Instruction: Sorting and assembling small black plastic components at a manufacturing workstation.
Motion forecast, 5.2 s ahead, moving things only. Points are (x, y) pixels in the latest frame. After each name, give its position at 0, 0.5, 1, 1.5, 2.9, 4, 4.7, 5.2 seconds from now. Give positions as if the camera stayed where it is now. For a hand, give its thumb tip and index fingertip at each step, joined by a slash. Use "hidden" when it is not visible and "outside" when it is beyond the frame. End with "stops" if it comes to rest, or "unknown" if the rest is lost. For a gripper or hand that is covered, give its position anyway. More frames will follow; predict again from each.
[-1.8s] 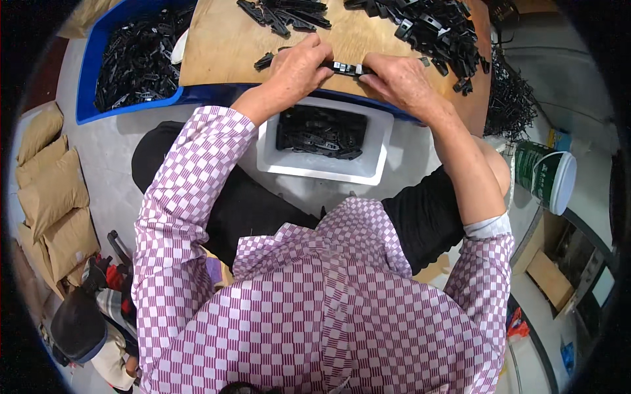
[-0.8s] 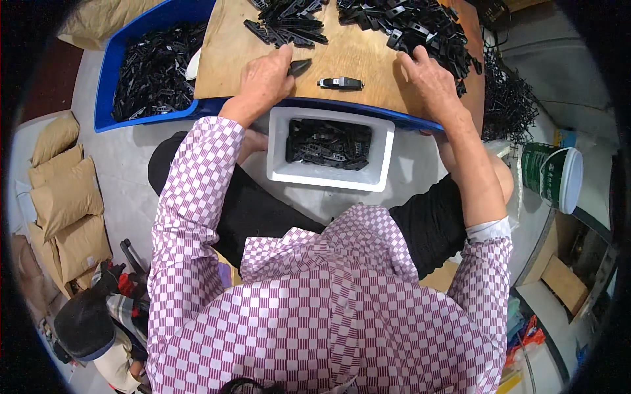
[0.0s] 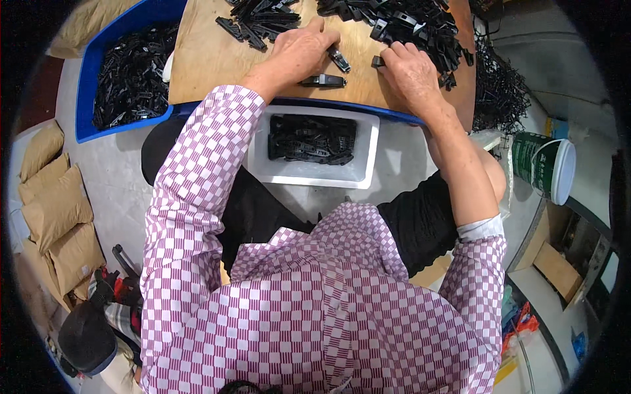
black plastic clip body: hidden hidden hidden hidden (307, 70) (310, 70) (318, 77) (318, 77)
small black plastic lever: (379, 62) (359, 56) hidden hidden hidden hidden hidden hidden
small black plastic lever: hidden hidden hidden hidden (336, 66) (343, 77) hidden hidden
left hand: (325, 53)/(331, 42) (325, 58)/(324, 48) (322, 56)/(323, 49) (285, 70)/(292, 61) (294, 74)/(291, 65) (301, 76)/(295, 68) (287, 57)/(284, 46) (281, 44)/(281, 32)
right hand: (383, 64)/(385, 54) (362, 63)/(367, 56) (340, 59)/(349, 53) (420, 68)/(425, 61) (337, 71)/(342, 60) (344, 84)/(352, 77) (403, 70)/(416, 64) (422, 75)/(425, 69)

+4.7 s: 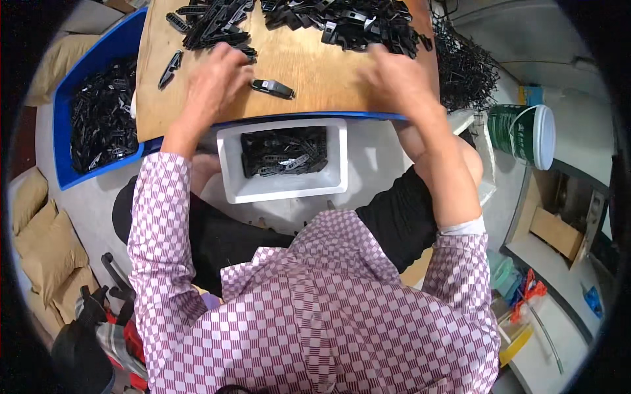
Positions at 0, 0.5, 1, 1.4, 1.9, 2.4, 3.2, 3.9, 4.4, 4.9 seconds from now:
black plastic clip body: hidden (246, 58) (270, 62) (266, 71) (269, 72) (278, 80) (271, 69) (287, 83) stops
black plastic clip body: hidden hidden hidden hidden hidden hidden hidden (246, 44) (249, 72) (276, 66)
left hand: (245, 76)/(241, 65) (239, 63)/(236, 52) (277, 59)/(274, 47) (270, 67)/(265, 53) (264, 70)/(261, 59) (272, 78)/(270, 69) (276, 78)/(274, 70) (240, 53)/(237, 44) (244, 71)/(251, 59) (255, 59)/(265, 50)
right hand: (363, 68)/(375, 59) (383, 70)/(386, 63) (334, 66)/(332, 56) (330, 76)/(334, 55) (320, 85)/(333, 66) (321, 89)/(331, 77) (285, 84)/(295, 73) (397, 59)/(404, 57) (351, 51)/(351, 41) (314, 67)/(313, 59)

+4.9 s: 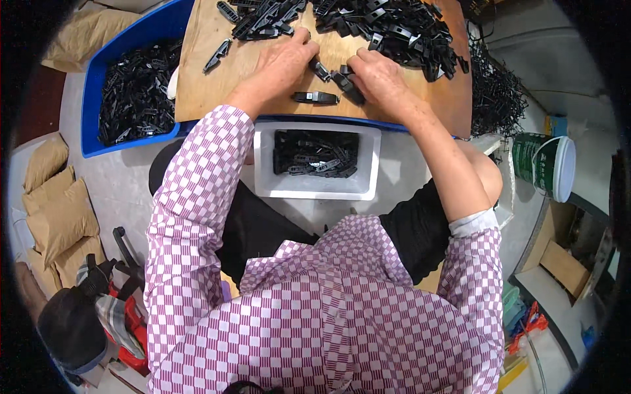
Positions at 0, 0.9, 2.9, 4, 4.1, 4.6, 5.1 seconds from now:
black plastic clip body: (319, 69) (315, 70) (310, 104) stops
black plastic clip body: (296, 39) (296, 39) (293, 40) (326, 78) (327, 79) stops
small black plastic lever: hidden hidden hidden (361, 84) (358, 83) (367, 75) (346, 80)
left hand: (300, 59)/(311, 51) (302, 72)/(304, 63) (289, 49)/(284, 37) (309, 82)/(303, 73) (311, 82)/(307, 74) (311, 84)/(306, 76) (316, 86)/(313, 79)
right hand: (356, 75)/(356, 67) (336, 80)/(344, 72) (451, 64)/(455, 55) (365, 84)/(371, 78) (365, 83)/(373, 80) (365, 80)/(369, 70) (348, 90)/(357, 82)

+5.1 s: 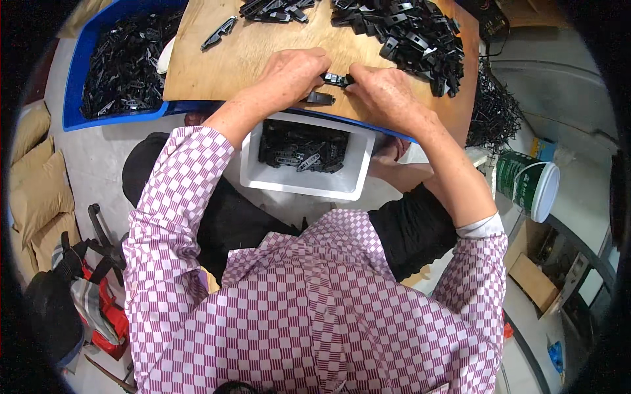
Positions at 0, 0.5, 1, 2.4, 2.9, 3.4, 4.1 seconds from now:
black plastic clip body: (317, 98) (317, 98) (317, 98) (317, 98) (317, 113) hidden hidden
black plastic clip body: (335, 79) (332, 89) (332, 89) (332, 89) (336, 101) hidden hidden
black plastic clip body: (219, 33) (262, 45) (304, 61) (331, 69) (330, 86) stops
small black plastic lever: hidden (386, 50) (373, 49) (349, 69) hidden hidden hidden
small black plastic lever: hidden hidden hidden hidden hidden (360, 52) (358, 66)
left hand: (317, 80)/(316, 72) (255, 36)/(250, 23) (290, 64)/(297, 53) (316, 69)/(315, 60) (316, 85)/(317, 77) (296, 26)/(300, 17) (292, 62)/(299, 53)
right hand: (350, 89)/(361, 82) (387, 44)/(403, 45) (388, 50)/(387, 41) (354, 76)/(362, 70) (349, 72)/(355, 65) (369, 58)/(370, 50) (356, 66)/(354, 56)

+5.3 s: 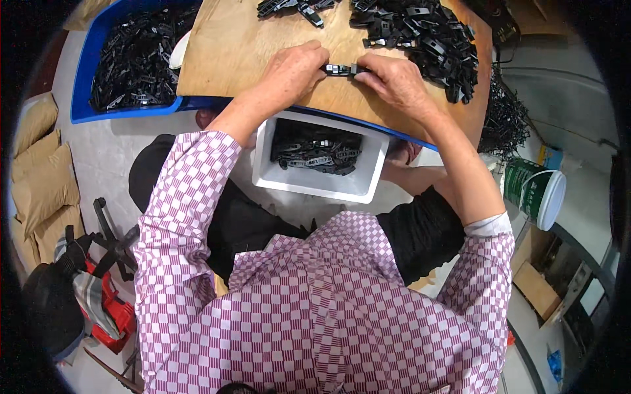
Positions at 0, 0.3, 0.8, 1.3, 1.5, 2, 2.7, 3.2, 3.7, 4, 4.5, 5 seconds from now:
black plastic clip body: (310, 14) (310, 14) (310, 14) (310, 14) (315, 19) (338, 50) (340, 62) (341, 60) (346, 66) stops
black plastic clip body: hidden hidden hidden hidden hidden (307, 16) (307, 16) (307, 16) (327, 28) (340, 38) (349, 59) (347, 59)
small black plastic lever: hidden hidden hidden hidden (366, 48) (365, 64) (357, 62) hidden hidden hidden hidden hidden
small black plastic lever: hidden hidden hidden hidden hidden hidden hidden hidden (385, 33) (381, 57) (367, 60) (361, 61)
left hand: (321, 71)/(320, 62) (324, 71)/(323, 62) (323, 72)/(322, 65) (318, 55)/(324, 45) (313, 23)/(314, 12) (324, 64)/(326, 56) (323, 66)/(320, 59) (324, 63)/(320, 55) (315, 36)/(311, 26) (324, 54)/(323, 43) (330, 62)/(329, 54) (331, 62)/(329, 56)
right hand: (359, 73)/(363, 65) (357, 72)/(360, 61) (359, 82)/(368, 74) (366, 57)/(369, 51) (382, 48)/(378, 40) (369, 63)/(368, 55) (359, 69)/(366, 62) (352, 63)/(356, 53) (391, 47)/(394, 36) (384, 61)/(388, 51) (372, 65)/(378, 57) (363, 69)/(371, 61)

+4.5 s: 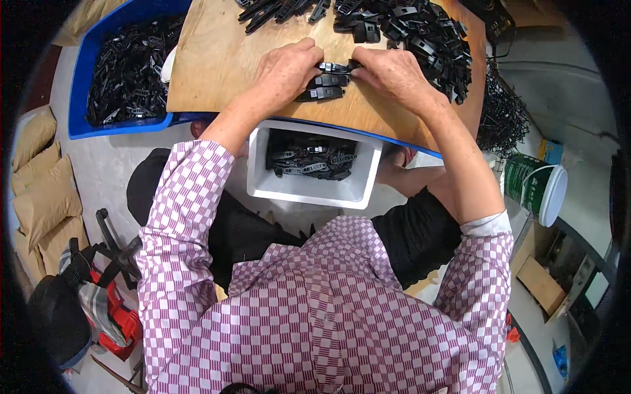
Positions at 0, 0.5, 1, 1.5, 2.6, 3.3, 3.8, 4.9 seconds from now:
black plastic clip body: (330, 80) (330, 80) (325, 92) hidden hidden hidden hidden hidden
black plastic clip body: (333, 67) (331, 67) (321, 72) (331, 99) stops
black plastic clip body: hidden hidden hidden hidden (332, 67) (331, 68) (331, 68) (317, 81)
small black plastic lever: hidden hidden hidden (333, 33) (355, 68) (369, 64) (349, 68) hidden
left hand: (316, 69)/(315, 62) (318, 70)/(315, 64) (307, 74)/(308, 65) (318, 19)/(317, 8) (316, 66)/(318, 55) (310, 69)/(308, 59) (316, 70)/(311, 61) (298, 33)/(290, 23)
right hand: (360, 70)/(366, 61) (350, 74)/(358, 66) (320, 68)/(328, 57) (343, 39)/(349, 27) (352, 76)/(365, 68) (378, 69)/(374, 58) (353, 73)/(360, 63) (335, 66)/(334, 60)

